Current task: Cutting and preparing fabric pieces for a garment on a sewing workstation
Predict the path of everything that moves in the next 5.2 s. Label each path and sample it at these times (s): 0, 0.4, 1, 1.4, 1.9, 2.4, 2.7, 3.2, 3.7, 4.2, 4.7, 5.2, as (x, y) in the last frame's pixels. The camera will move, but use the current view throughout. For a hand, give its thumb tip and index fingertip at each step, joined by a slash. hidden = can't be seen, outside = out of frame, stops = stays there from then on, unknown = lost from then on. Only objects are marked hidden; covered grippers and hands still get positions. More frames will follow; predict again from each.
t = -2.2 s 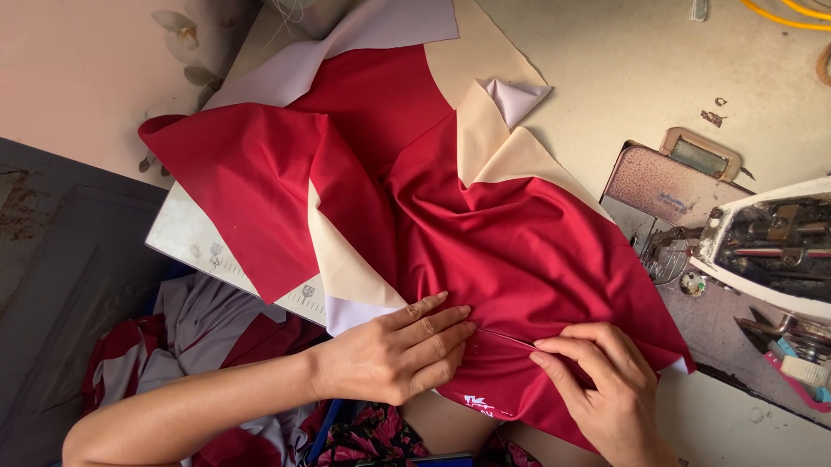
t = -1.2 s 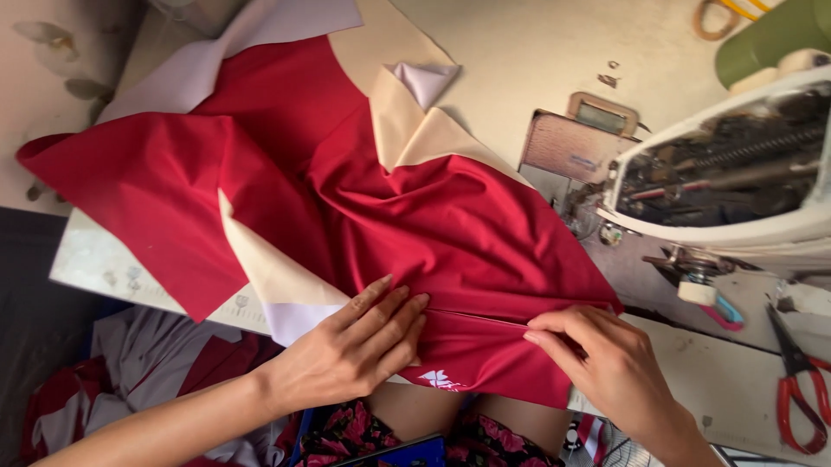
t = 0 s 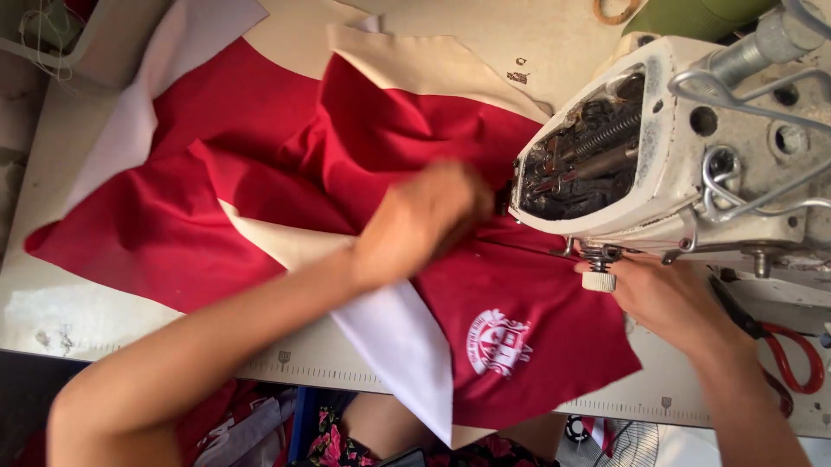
red, cream and white shirt panel with crest: (344, 201) (354, 209) (348, 211) (350, 209) (350, 205) (352, 204) (346, 208) (349, 207) (364, 189) stops
left hand: (479, 200)/(481, 205) (465, 308)/(475, 263) (462, 305)/(468, 258) (467, 299)/(471, 249) (467, 298)/(470, 249) (466, 303)/(471, 249) (467, 305)/(468, 249) (456, 304)/(469, 258) (481, 266)/(498, 226) (480, 265)/(497, 221) (475, 269)/(498, 222) (471, 252)/(493, 226)
right hand: (626, 281)/(598, 276) (501, 265)/(501, 246) (488, 269)/(516, 259) (502, 267)/(516, 261) (505, 262)/(515, 255) (509, 262)/(519, 263) (507, 263)/(512, 253) (487, 296)/(480, 255) (591, 254)/(546, 259) (579, 259)/(537, 266) (548, 264)/(538, 240) (565, 260)/(528, 255)

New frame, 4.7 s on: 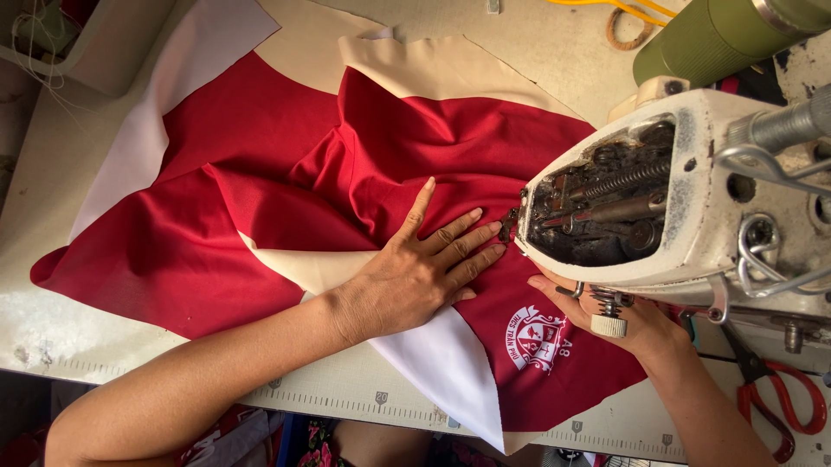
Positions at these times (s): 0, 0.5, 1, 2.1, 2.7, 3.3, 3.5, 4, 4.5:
left hand: (478, 293)/(504, 246) (474, 277)/(498, 251) (470, 270)/(497, 252) (478, 278)/(496, 251) (466, 274)/(492, 261) (471, 283)/(491, 250) (472, 281)/(492, 247) (473, 274)/(492, 234) (472, 268)/(493, 229)
right hand: (551, 286)/(542, 263) (568, 282)/(531, 276) (582, 281)/(536, 283) (798, 372)/(808, 367) outside (526, 264)/(524, 248) (524, 262)/(524, 244) (543, 221)/(545, 206) (530, 221)/(535, 204)

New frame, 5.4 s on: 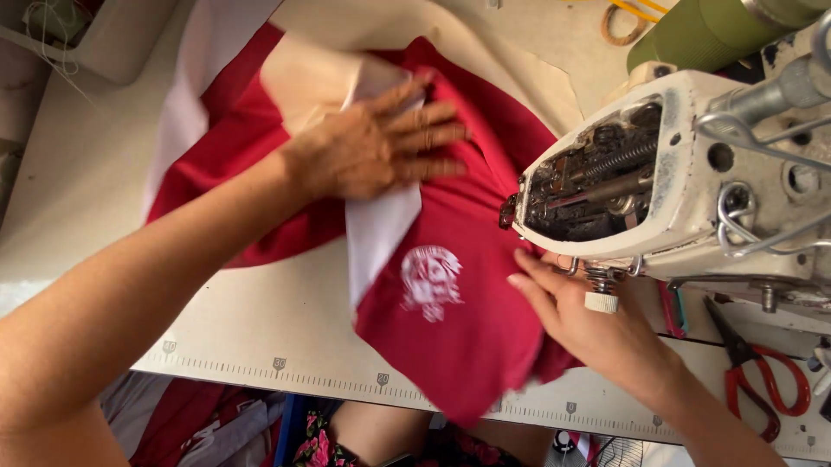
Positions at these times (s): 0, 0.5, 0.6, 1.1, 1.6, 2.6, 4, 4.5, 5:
red, cream and white shirt panel with crest: (390, 175) (406, 166) (405, 167) (404, 166) (405, 163) (423, 167) (421, 159) stops
left hand: (411, 199)/(466, 173) (474, 280)/(497, 246) (474, 281)/(496, 247) (472, 276)/(496, 241) (474, 271)/(497, 234) (479, 245)/(476, 244) (488, 227)/(477, 232) (481, 213)/(475, 216) (482, 204)/(479, 210)
right hand: (512, 283)/(522, 250) (498, 277)/(509, 237) (494, 275)/(507, 237) (505, 269)/(505, 239) (505, 263)/(506, 235) (519, 254)/(540, 274) (521, 256)/(508, 246) (526, 252)/(514, 243) (513, 240)/(511, 232)

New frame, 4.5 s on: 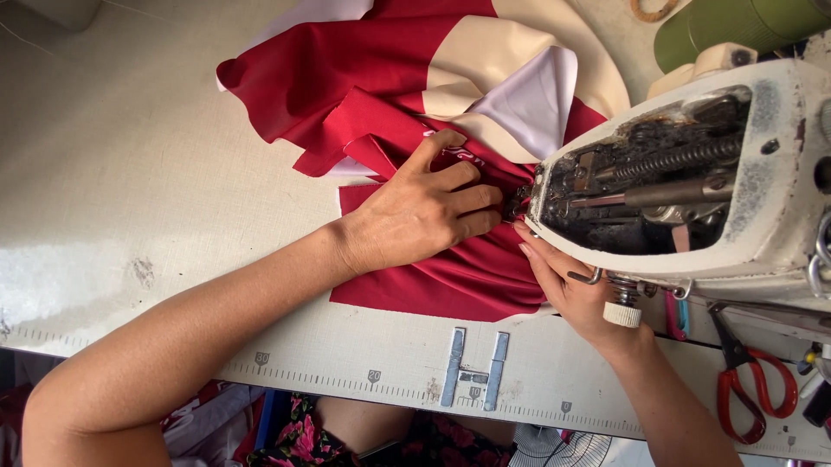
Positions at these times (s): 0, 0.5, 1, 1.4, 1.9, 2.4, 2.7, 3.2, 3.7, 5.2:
red, cream and white shirt panel with crest: (428, 140) (430, 136) (430, 132) (432, 137) (433, 137) (451, 265) (436, 263) (385, 307) (401, 314) (348, 436)
left hand: (491, 207)/(484, 211) (493, 198)/(489, 203) (492, 185)/(496, 203) (490, 194)/(501, 209) (487, 187)/(500, 198) (394, 373)/(433, 319) (370, 403)/(383, 317) (287, 346)/(284, 269) (175, 449)/(130, 445) outside/(357, 439)
right hand: (535, 250)/(523, 240) (523, 238)/(522, 229) (821, 360)/outside (782, 359)/(823, 355) (662, 350)/(669, 331) (514, 432)/(511, 428) (541, 350)/(527, 330) (467, 443)/(462, 359) (476, 420)/(454, 378) outside

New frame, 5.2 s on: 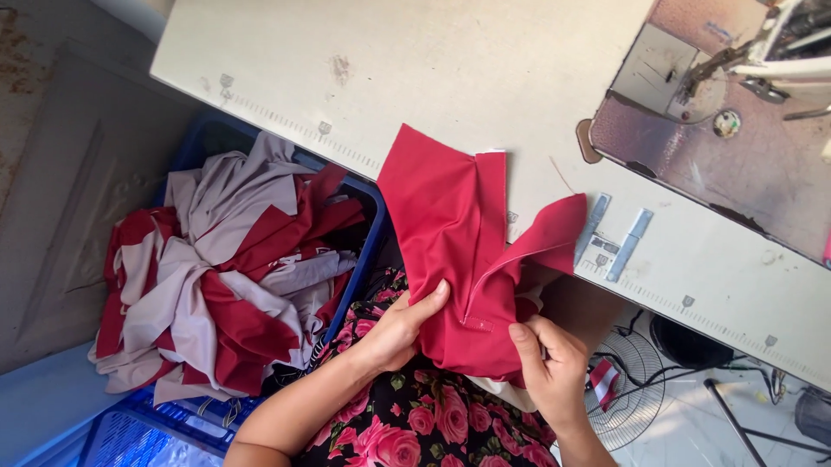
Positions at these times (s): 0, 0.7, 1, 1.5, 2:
red, cream and white shirt panel with crest: (467, 272) (465, 279) (476, 299) (483, 342) (497, 340)
left hand: (446, 288)/(467, 284) (470, 347)/(474, 317) (467, 366)/(468, 333) (447, 387)/(440, 373) (459, 372)/(467, 363)
right hand: (515, 328)/(523, 349) (526, 315)/(535, 305) (533, 301)/(536, 294) (554, 318)/(551, 316) (583, 319)/(601, 311)

